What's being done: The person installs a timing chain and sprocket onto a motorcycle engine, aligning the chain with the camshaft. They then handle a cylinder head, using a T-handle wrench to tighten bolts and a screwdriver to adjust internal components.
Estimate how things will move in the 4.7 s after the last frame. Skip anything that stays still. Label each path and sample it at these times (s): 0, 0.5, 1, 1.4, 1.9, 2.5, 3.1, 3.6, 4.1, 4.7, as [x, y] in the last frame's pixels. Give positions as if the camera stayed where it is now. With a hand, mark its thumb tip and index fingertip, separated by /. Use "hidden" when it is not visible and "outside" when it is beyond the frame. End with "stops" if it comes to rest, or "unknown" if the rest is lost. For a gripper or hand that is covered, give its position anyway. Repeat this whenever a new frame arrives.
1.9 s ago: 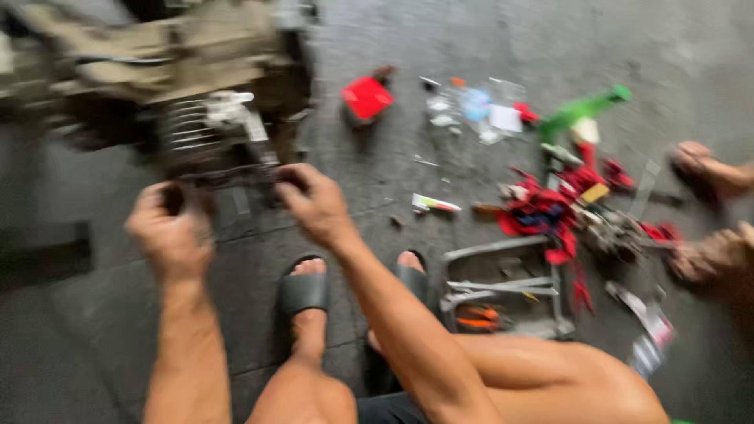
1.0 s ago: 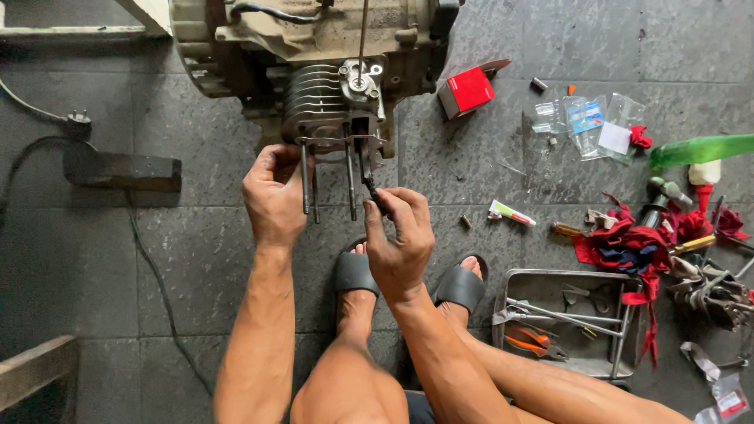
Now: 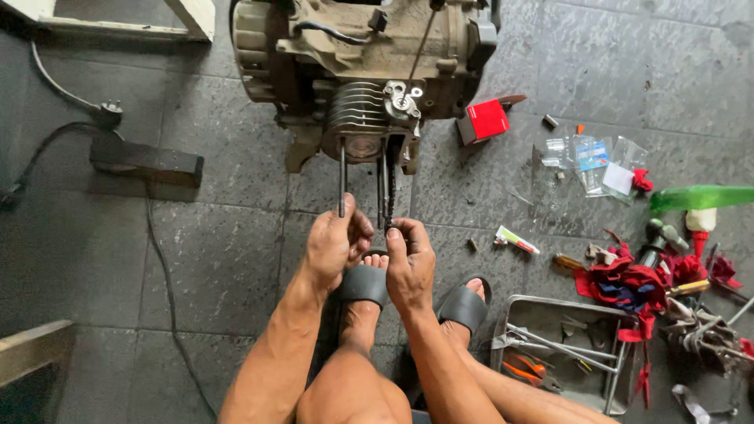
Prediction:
black timing chain: [390, 194] [325, 169] [287, 171] stops
round toothed cam sprocket: hidden hidden hidden hidden hidden hidden outside [622, 326] [424, 251] [346, 220]
left hand: [346, 200]/[364, 232] [272, 174]/[271, 205] [195, 205]/[213, 225] [352, 236]/[354, 270] [427, 292]/[421, 296] [404, 263]/[395, 273] [462, 294]/[452, 307] [506, 357]/[495, 373] [398, 247]/[415, 274] [299, 199]/[277, 185]
right hand: [394, 233]/[393, 225] [317, 234]/[321, 210] [240, 263]/[252, 208] [473, 384]/[490, 338] outside outside outside [665, 295]/[625, 309] [413, 227]/[418, 230] [355, 222]/[359, 203]

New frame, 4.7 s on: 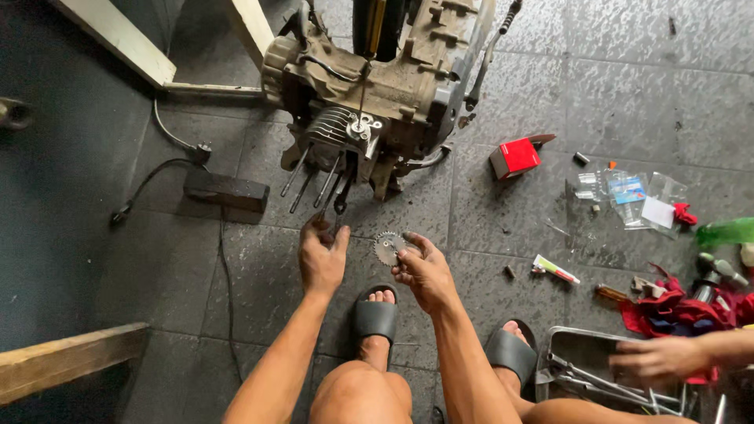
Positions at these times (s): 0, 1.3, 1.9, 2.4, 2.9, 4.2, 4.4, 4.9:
black timing chain: [343, 194] [329, 203] [321, 201] [317, 197] [316, 195] [309, 196] stops
round toothed cam sprocket: [390, 247] [364, 241] [337, 221] [328, 215] [324, 212] [324, 204] stops
left hand: [350, 222]/[330, 210] [328, 224]/[321, 227] [319, 220]/[311, 222] [316, 218]/[308, 218] [315, 217]/[308, 218] [329, 223]/[317, 210] [331, 221]/[320, 208] [328, 214]/[321, 218]
right hand: [399, 248]/[403, 232] [371, 221]/[363, 238] [352, 215]/[348, 206] [347, 206]/[339, 198] [343, 202]/[334, 193] [336, 192]/[330, 180] [336, 188]/[330, 177] [336, 184]/[329, 175]

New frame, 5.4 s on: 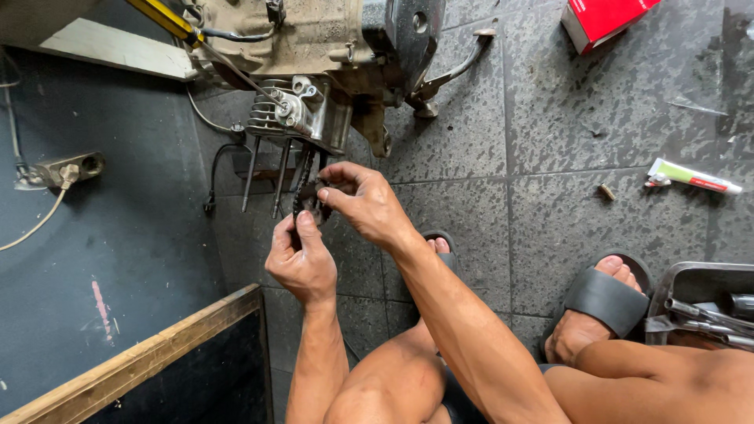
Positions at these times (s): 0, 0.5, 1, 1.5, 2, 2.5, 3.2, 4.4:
black timing chain: [300, 186] [300, 182] [298, 182] [292, 184] [289, 182] stops
round toothed cam sprocket: [313, 204] [314, 207] [315, 204] [307, 199] [307, 195] [302, 193] stops
left hand: [305, 214]/[302, 214] [299, 217]/[304, 214] [296, 218]/[302, 214] [320, 215]/[311, 215] [329, 202]/[333, 204] [322, 201]/[326, 202] [309, 201]/[319, 212] [309, 206]/[316, 213]
right hand: [322, 194]/[322, 178] [329, 193]/[323, 182] [331, 189]/[325, 179] [321, 187]/[318, 169] [322, 174]/[312, 162] [323, 179]/[308, 160] [350, 175]/[332, 163] [328, 186]/[319, 191]

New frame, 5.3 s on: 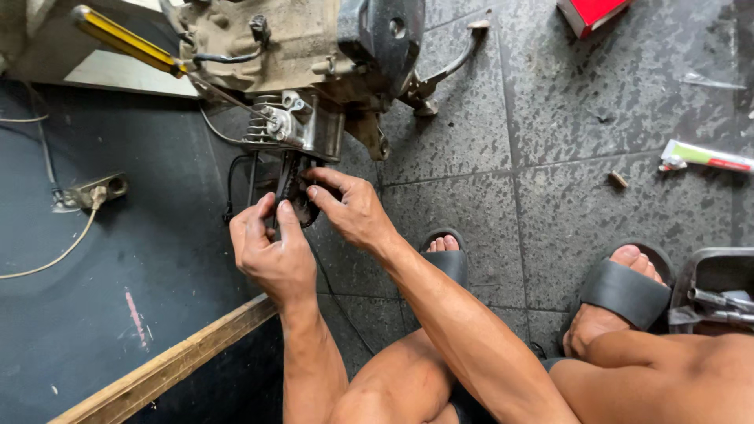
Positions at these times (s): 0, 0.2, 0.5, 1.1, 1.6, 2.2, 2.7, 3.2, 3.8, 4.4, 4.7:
left hand: [282, 207]/[269, 200] [280, 200]/[275, 196] [279, 198]/[274, 197] [265, 225]/[259, 212] [292, 243]/[267, 224] [293, 216]/[279, 218] [290, 204]/[281, 208] [285, 203]/[273, 207] [302, 218]/[289, 224] [306, 217]/[288, 215] [293, 230]/[280, 224]
right hand: [312, 192]/[307, 176] [311, 190]/[309, 173] [310, 190]/[307, 174] [314, 188]/[307, 172] [325, 195]/[305, 181] [312, 183]/[308, 170] [308, 181]/[301, 177] [307, 177]/[300, 173] [316, 181]/[313, 171] stops

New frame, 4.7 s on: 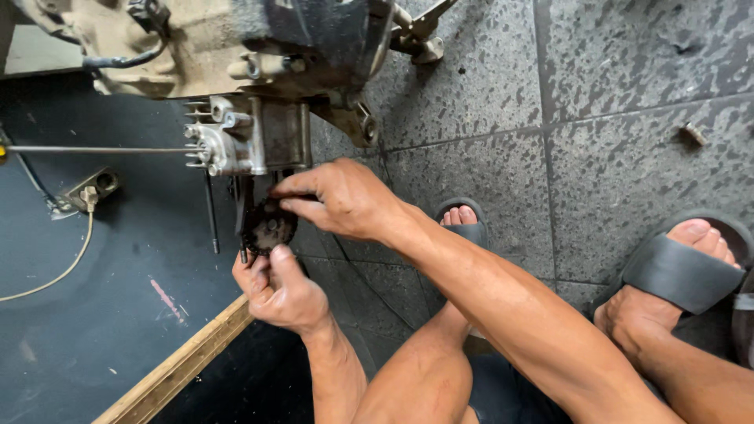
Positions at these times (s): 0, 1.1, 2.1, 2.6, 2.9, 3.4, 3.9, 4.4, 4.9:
black timing chain: [250, 217] [254, 216] [252, 209] [254, 207] [254, 207] [254, 207] [250, 214] [246, 217] [221, 231]
round toothed cam sprocket: [272, 228] [274, 229] [273, 227] [274, 227] [274, 227] [275, 226] [271, 229] [269, 231] [251, 240]
left hand: [274, 252]/[259, 246] [255, 244]/[242, 249] [256, 241]/[240, 245] [255, 240]/[242, 244] [255, 239]/[245, 244] [258, 242]/[240, 245] [273, 248]/[263, 253] [268, 258]/[256, 259] [255, 276]/[269, 261]
right hand: [287, 206]/[278, 193] [275, 212]/[272, 194] [272, 208]/[263, 198] [273, 206]/[265, 198] [272, 205]/[264, 198] [272, 203]/[263, 195] [285, 207]/[275, 192] [296, 212]/[275, 195] [307, 215]/[265, 196]

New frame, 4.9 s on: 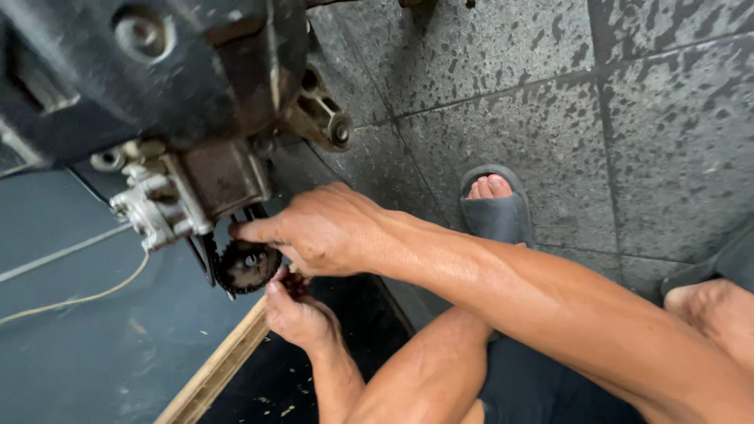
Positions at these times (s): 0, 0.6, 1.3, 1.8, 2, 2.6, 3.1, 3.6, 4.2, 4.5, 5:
left hand: [270, 284]/[283, 266] [302, 289]/[317, 277] [266, 274]/[270, 263] [274, 270]/[263, 259] [243, 296]/[248, 273] [219, 301]/[247, 279] [228, 310]/[263, 284] [252, 286]/[256, 285] stops
right hand: [286, 246]/[240, 232] [299, 253]/[238, 230] [289, 263]/[232, 227] [297, 256]/[235, 228] [301, 247]/[232, 226] [305, 244]/[232, 228] [306, 241]/[230, 225] [305, 238]/[233, 222] [303, 239]/[238, 220] [299, 238]/[238, 219] [292, 234]/[241, 218]

